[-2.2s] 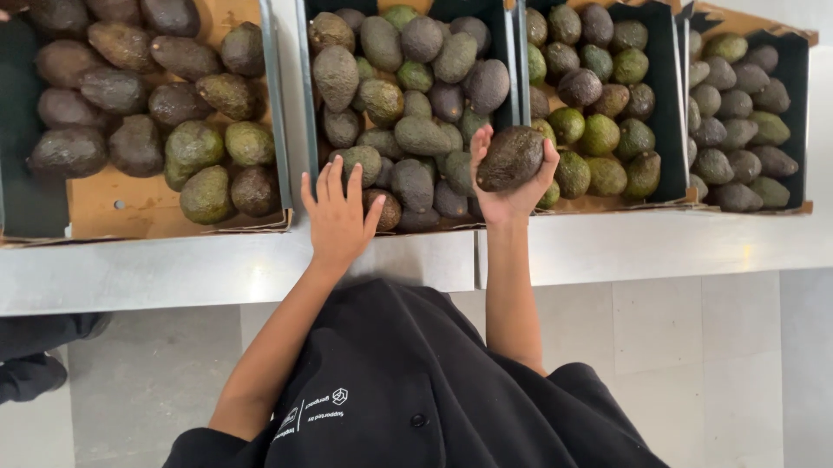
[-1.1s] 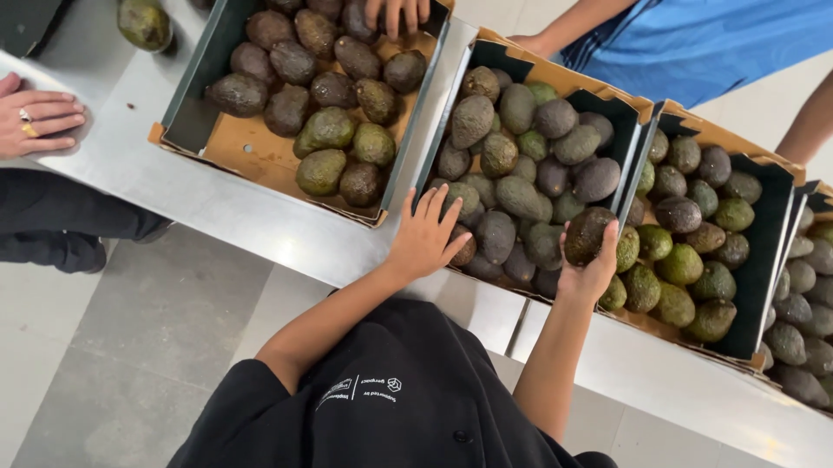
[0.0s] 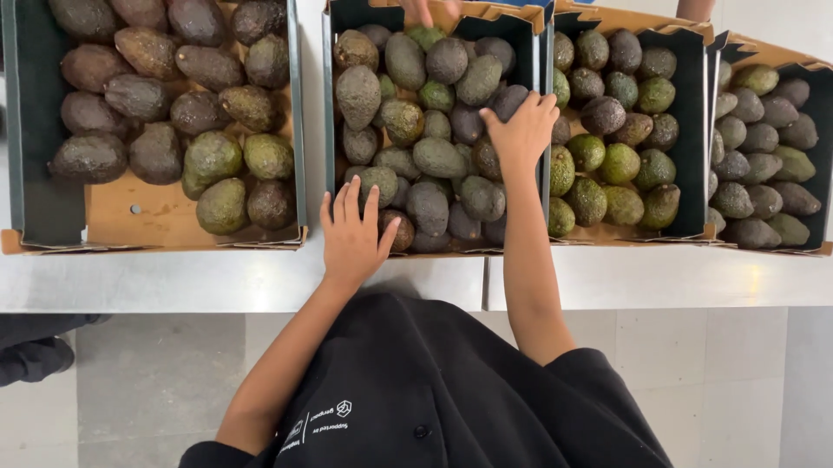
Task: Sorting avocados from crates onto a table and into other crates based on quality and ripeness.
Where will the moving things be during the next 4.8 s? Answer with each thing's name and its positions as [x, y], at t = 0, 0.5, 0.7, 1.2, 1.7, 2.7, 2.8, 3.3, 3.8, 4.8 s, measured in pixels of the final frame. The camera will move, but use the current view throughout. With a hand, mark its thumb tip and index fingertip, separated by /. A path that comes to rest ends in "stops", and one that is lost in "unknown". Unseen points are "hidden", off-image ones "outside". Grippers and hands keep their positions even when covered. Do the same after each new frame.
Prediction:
smooth purple-grey avocado: [512, 105] [525, 117] [515, 109] [505, 100] stops
dark purple-brown pebbly avocado: hidden hidden hidden [38, 234] [38, 234] [114, 161] [104, 149] [84, 150] [117, 157] [115, 158]
left hand: [397, 219]/[373, 186] [395, 218]/[371, 185] [396, 220]/[372, 186] [381, 233]/[374, 213] [353, 230]/[348, 214] [206, 183]/[166, 175] [165, 166]/[158, 160] [145, 158]/[176, 129] [209, 158]/[190, 136] [221, 171]/[196, 136]
right hand: [484, 113]/[534, 95] [523, 114]/[539, 109] [506, 100]/[537, 98] [460, 166]/[476, 150] [440, 183]/[457, 171] [455, 181]/[473, 177] [456, 182]/[474, 178] [462, 176]/[480, 174] stops

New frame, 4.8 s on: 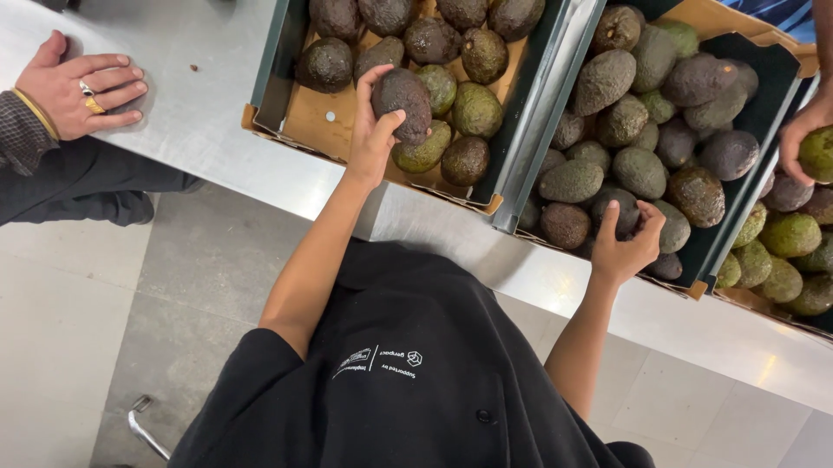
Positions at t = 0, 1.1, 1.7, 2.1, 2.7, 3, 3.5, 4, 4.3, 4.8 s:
dark purple-brown pebbly avocado: [402, 105] [393, 106] [387, 105] [396, 105] [392, 102] [391, 104] [386, 100] [380, 97] [350, 89] [264, 84]
left hand: [402, 114]/[389, 68] [375, 103]/[383, 85] [352, 94]/[398, 89] [385, 108]/[390, 69] [389, 112]/[382, 68] [387, 105]/[381, 70] [368, 89]/[373, 66] [376, 96]/[371, 64] [344, 96]/[366, 71] [313, 91]/[263, 53]

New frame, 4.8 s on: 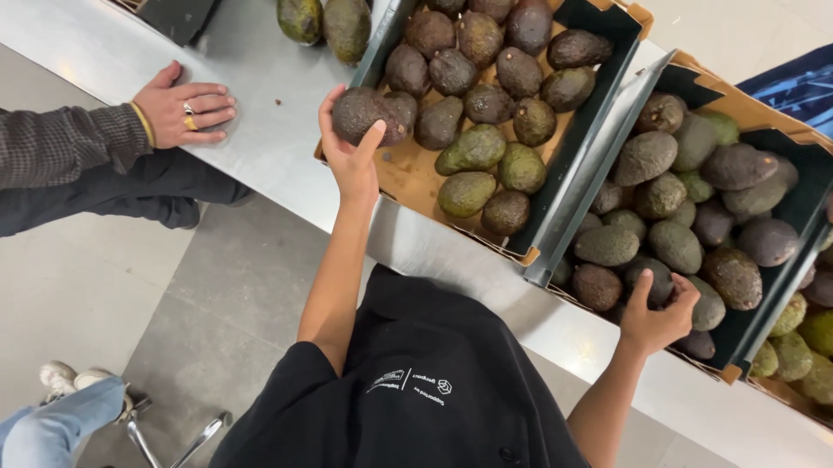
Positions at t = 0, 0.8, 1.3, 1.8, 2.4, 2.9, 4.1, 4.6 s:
dark purple-brown pebbly avocado: [363, 117] [355, 120] [356, 121] [352, 121] [372, 138] [373, 140] [368, 139] [370, 120]
left hand: [379, 127]/[342, 90] [322, 125]/[324, 113] [328, 124]/[326, 113] [348, 123]/[321, 112] [379, 140]/[347, 111] [384, 139]/[354, 114] [388, 135]/[356, 120] [381, 110]/[354, 100]
right hand: [648, 273]/[671, 280] [645, 276]/[666, 282] [646, 276]/[668, 283] [643, 274]/[667, 282] [644, 273]/[667, 282] [642, 273]/[667, 280] [636, 265]/[663, 272] [641, 257]/[667, 267]

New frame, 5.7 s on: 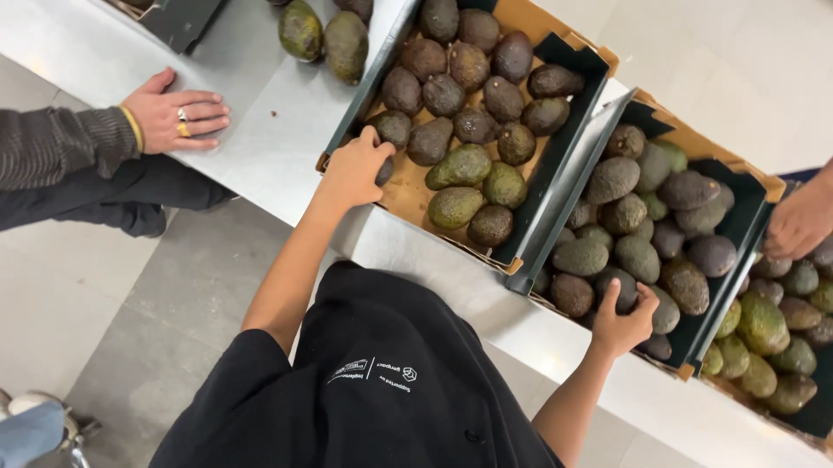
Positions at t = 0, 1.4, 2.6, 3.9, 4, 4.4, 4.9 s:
dark purple-brown pebbly avocado: [379, 168] hidden [408, 188] stops
large dark green-black avocado: [391, 129] [414, 140] [418, 129] [370, 143] [362, 136] hidden hidden
left hand: [378, 185]/[394, 154] [375, 136]/[415, 109] [384, 116]/[431, 108] [380, 169]/[386, 145] [384, 155]/[382, 139] [405, 107]/[414, 65] [425, 115]/[402, 71]

